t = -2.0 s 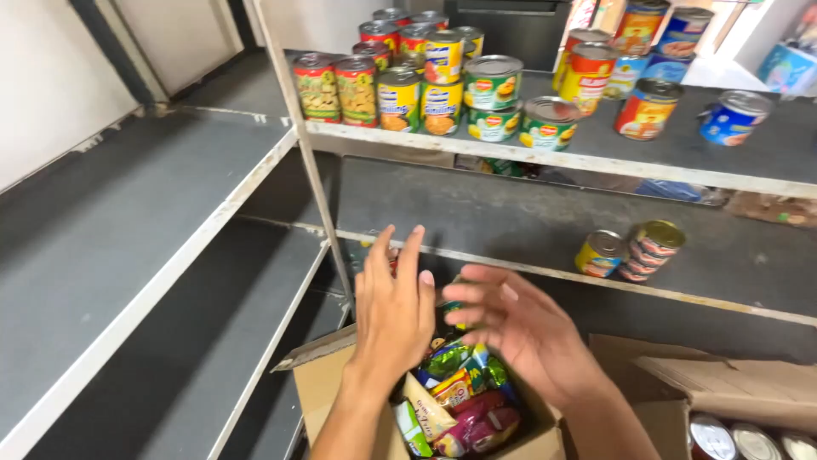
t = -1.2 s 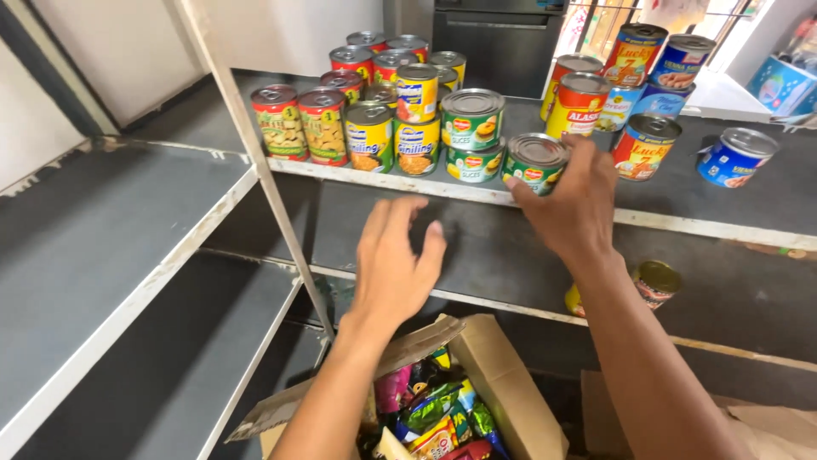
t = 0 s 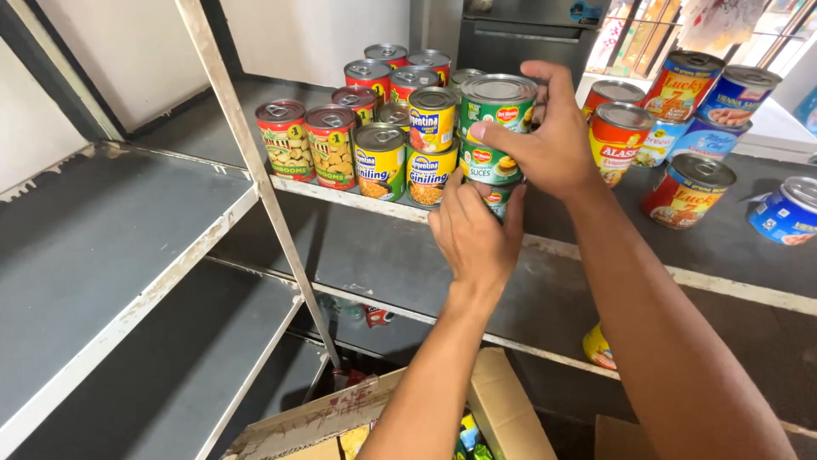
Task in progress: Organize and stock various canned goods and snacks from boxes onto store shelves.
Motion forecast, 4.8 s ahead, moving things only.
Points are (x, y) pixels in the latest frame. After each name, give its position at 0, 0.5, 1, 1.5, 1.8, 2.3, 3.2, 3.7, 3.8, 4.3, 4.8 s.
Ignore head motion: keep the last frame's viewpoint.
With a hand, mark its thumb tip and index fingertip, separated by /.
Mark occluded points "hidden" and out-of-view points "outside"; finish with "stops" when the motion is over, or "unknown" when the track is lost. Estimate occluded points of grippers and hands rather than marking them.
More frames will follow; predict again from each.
green Del Monte pineapple slices can: (498, 109) (512, 111) (513, 112) (517, 112) (529, 111) (559, 96) (551, 89) (551, 89) (553, 88) (565, 79) (572, 76)
green Del Monte pineapple slices can: (492, 161) (497, 165) (499, 164) (502, 163) (519, 159) (551, 140) (544, 131) (545, 132) (546, 132) (556, 123) (563, 119)
green Del Monte pineapple slices can: (494, 198) (491, 200) (491, 198) (494, 195) (507, 189) (539, 172) hidden hidden hidden (556, 155) (564, 151)
left hand: (520, 189)/(481, 189) (521, 190)/(484, 191) (524, 192)/(474, 175) (522, 191)/(478, 173) (524, 190)/(482, 169) (542, 170)/(511, 140) (532, 154)/(504, 96) (540, 149)/(509, 96) (540, 146)/(508, 96) (544, 154)/(523, 88) (555, 146)/(530, 83)
right hand: (479, 131)/(523, 69) (485, 150)/(539, 74) (486, 148)/(532, 81) (487, 147)/(531, 103) (501, 146)/(541, 110) (528, 131)/(578, 95) (525, 132)/(576, 96) (535, 125)/(579, 96) (536, 125)/(579, 94) (562, 172)/(568, 180) (559, 172)/(568, 188)

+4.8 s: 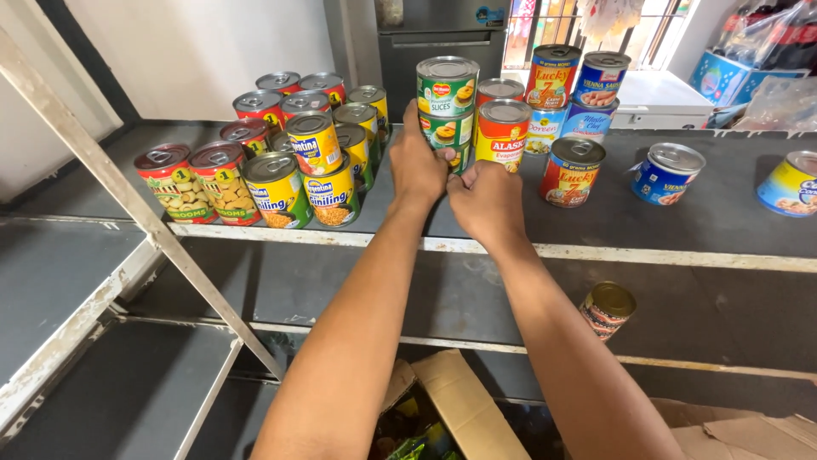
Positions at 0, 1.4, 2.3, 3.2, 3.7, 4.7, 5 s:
green Del Monte pineapple slices can: (453, 157) (349, 181) (349, 181) (349, 181) (349, 181) hidden hidden
small yellow Argentina can: (313, 143) (307, 147) (473, 143) (495, 134) stops
yellow Argentina Giniling can: (331, 197) (321, 199) (469, 193) (493, 178) (479, 187) stops
yellow Argentina Giniling can: (277, 192) (277, 192) (275, 194) (427, 173) (419, 178) stops
red Jolly mushrooms can: (226, 184) (226, 184) (226, 184) (226, 184) (226, 184) (357, 193) (363, 183)
red Jolly mushrooms can: (176, 184) (176, 184) (176, 184) (176, 184) (176, 184) (156, 182) (187, 175)
left hand: (449, 153)/(412, 98) (207, 235)/(165, 217) (300, 204)/(226, 180) (433, 200)/(383, 153) (89, 204)/(36, 192) (179, 190)/(149, 172) (191, 184)/(143, 173)
right hand: (452, 177)/(464, 191) (289, 210)/(329, 145) (440, 195)/(485, 157) (459, 188)/(526, 144) (280, 230)/(296, 187) (312, 220)/(349, 167) (323, 219)/(359, 165)

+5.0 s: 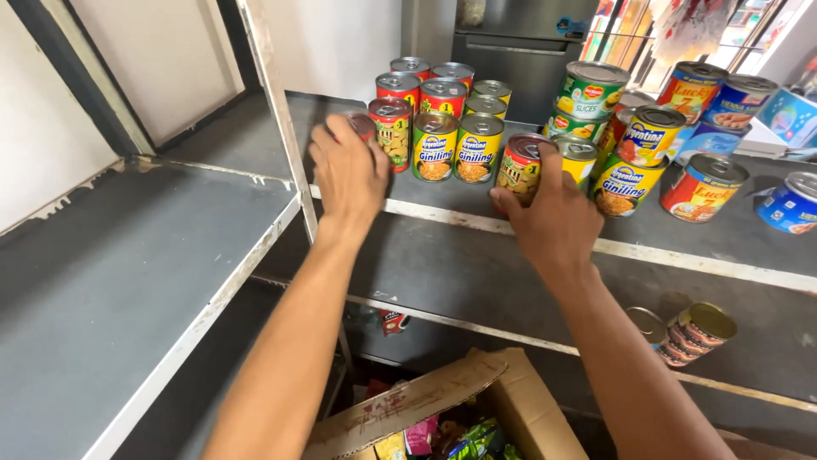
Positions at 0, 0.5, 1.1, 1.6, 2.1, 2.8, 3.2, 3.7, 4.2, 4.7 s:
red Jolly mushrooms can: (356, 138) (480, 161) (475, 170) (475, 170) (475, 170) (475, 170) (475, 170) (475, 170) hidden hidden
small red Jolly mushrooms can: (391, 133) (391, 133) (372, 123) (334, 126) (334, 126) (334, 126) (334, 126) hidden hidden hidden
red Jolly cream corn can: (397, 89) (397, 89) (397, 89) (397, 89) (380, 131) (372, 185) (586, 321) outside outside outside
left hand: (372, 146)/(342, 129) (497, 176)/(451, 133) (392, 142)/(345, 84) (394, 120)/(392, 69) (384, 134)/(372, 114) (369, 141)/(314, 123) (656, 347)/(599, 261) outside outside outside
right hand: (494, 194)/(545, 148) (497, 195)/(549, 140) (524, 184)/(561, 166) (402, 187)/(401, 176) (393, 138)/(406, 128) (416, 180)/(385, 175) (560, 403)/(565, 304) outside outside outside

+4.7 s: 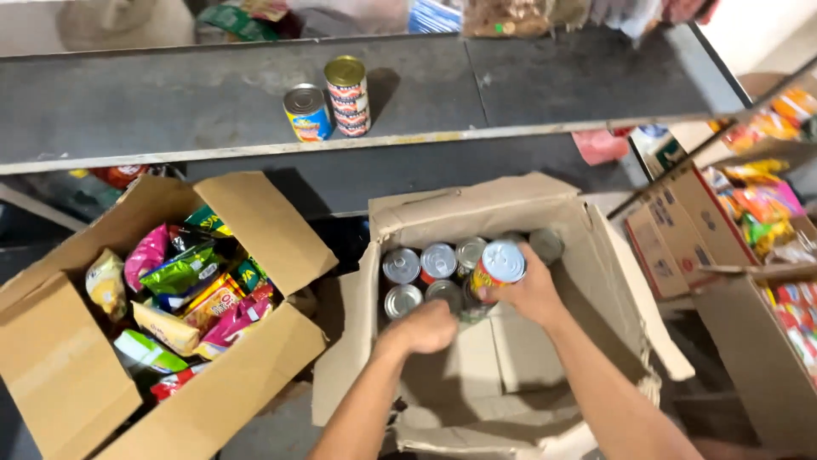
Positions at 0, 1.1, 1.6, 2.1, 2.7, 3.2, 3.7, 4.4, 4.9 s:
red Jolly cream corn can: (497, 271) (495, 283) (457, 278) (452, 284) (529, 275) (513, 289) (517, 283) (503, 291) (503, 291)
left hand: (445, 324)/(442, 320) (473, 345)/(463, 337) (433, 340)/(416, 310) (440, 342)/(445, 317) (481, 310)/(468, 270) (474, 316)/(472, 248) (470, 304)/(467, 248) (369, 311)/(338, 232) (55, 344)/outside
right hand: (483, 286)/(495, 243) (489, 309)/(493, 265) (451, 305)/(448, 259) (447, 311)/(442, 262) (529, 298)/(518, 245) (533, 300)/(505, 259) (527, 299)/(510, 253) (327, 222)/(273, 237) (88, 282)/(56, 303)

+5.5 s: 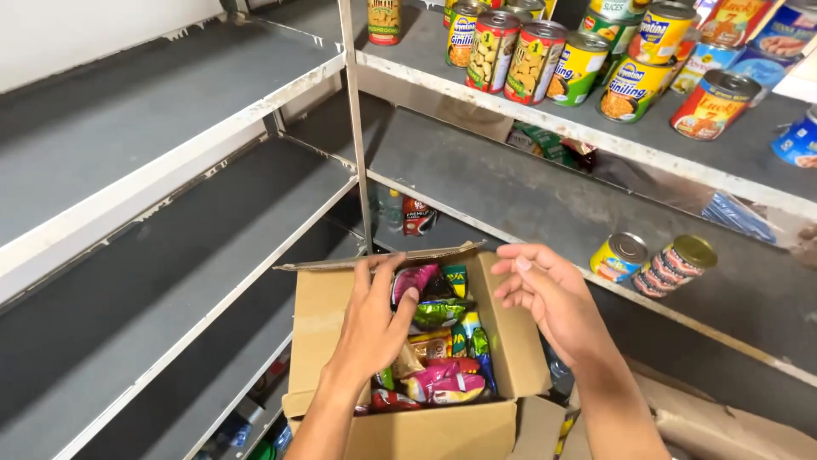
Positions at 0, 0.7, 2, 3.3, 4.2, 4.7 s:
left hand: (409, 290)/(400, 255) (403, 138)/(396, 102) outside outside outside outside
right hand: (523, 263)/(502, 256) (432, 145)/(443, 104) outside (433, 4)/(430, 18) outside outside

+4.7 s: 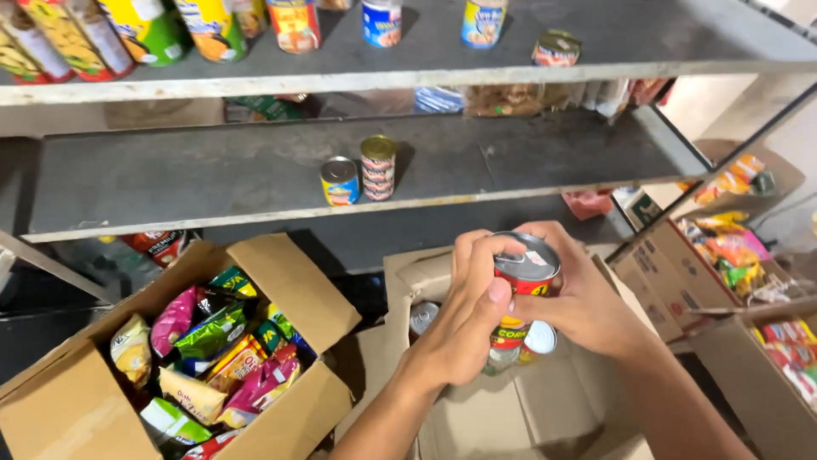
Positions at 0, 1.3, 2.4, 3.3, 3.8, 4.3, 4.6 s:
red Jolly corn can: (521, 287) (575, 312) (564, 324) (571, 324) (565, 321) (565, 321) hidden
left hand: (495, 277)/(517, 242) (547, 337)/(537, 294) (562, 339)/(546, 300) (545, 346)/(532, 295) (582, 363)/(511, 291) (310, 459)/(300, 409) (204, 437)/(202, 400)
right hand: (506, 301)/(514, 237) (601, 324)/(576, 280) (599, 334)/(572, 298) (563, 318)/(554, 274) (518, 276)/(461, 269) (329, 407)/(237, 452) (238, 423)/(203, 422)

